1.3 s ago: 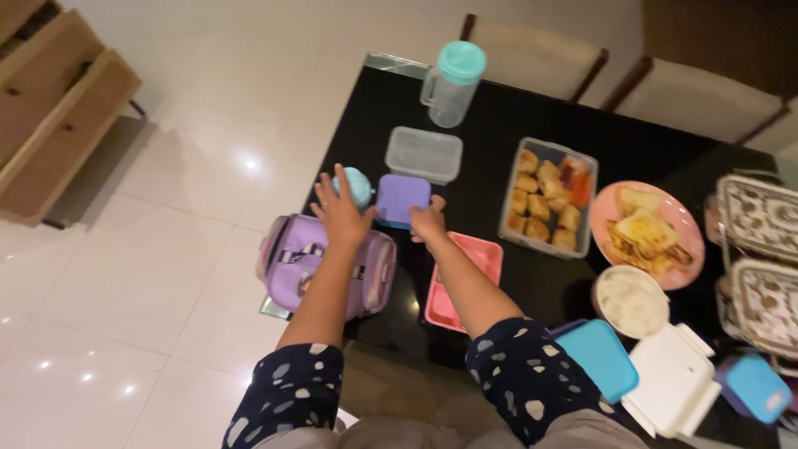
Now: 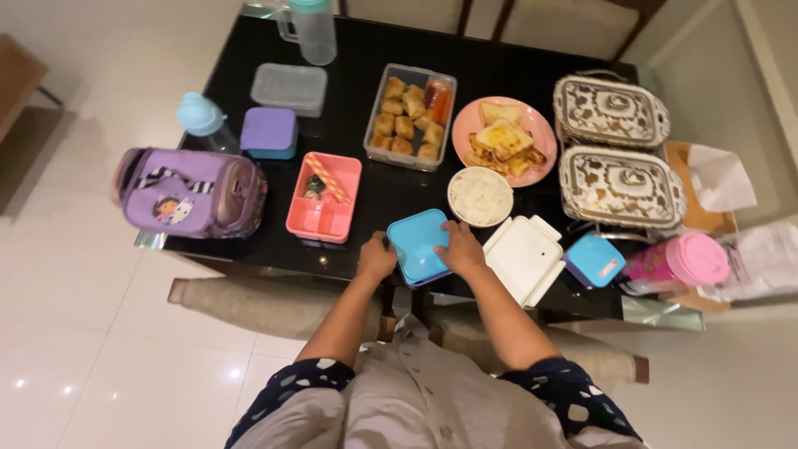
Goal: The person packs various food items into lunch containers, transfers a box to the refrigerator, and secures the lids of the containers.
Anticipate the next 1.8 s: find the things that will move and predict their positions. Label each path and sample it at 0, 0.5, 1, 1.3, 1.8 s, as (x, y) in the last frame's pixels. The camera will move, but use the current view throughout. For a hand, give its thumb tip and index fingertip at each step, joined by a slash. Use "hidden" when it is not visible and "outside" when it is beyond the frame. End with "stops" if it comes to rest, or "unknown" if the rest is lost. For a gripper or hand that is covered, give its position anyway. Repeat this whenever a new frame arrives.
large lunch box with turquoise lid: (419, 247) (401, 281) (401, 281) (401, 281) hidden
left hand: (394, 242)/(385, 233) (333, 249)/(336, 254) (266, 255)/(258, 268) (197, 255)/(209, 264) (59, 294)/(53, 291)
right hand: (435, 250)/(444, 226) (375, 225)/(382, 230) (289, 237)/(307, 239) (229, 239)/(240, 239) (80, 286)/(87, 279)

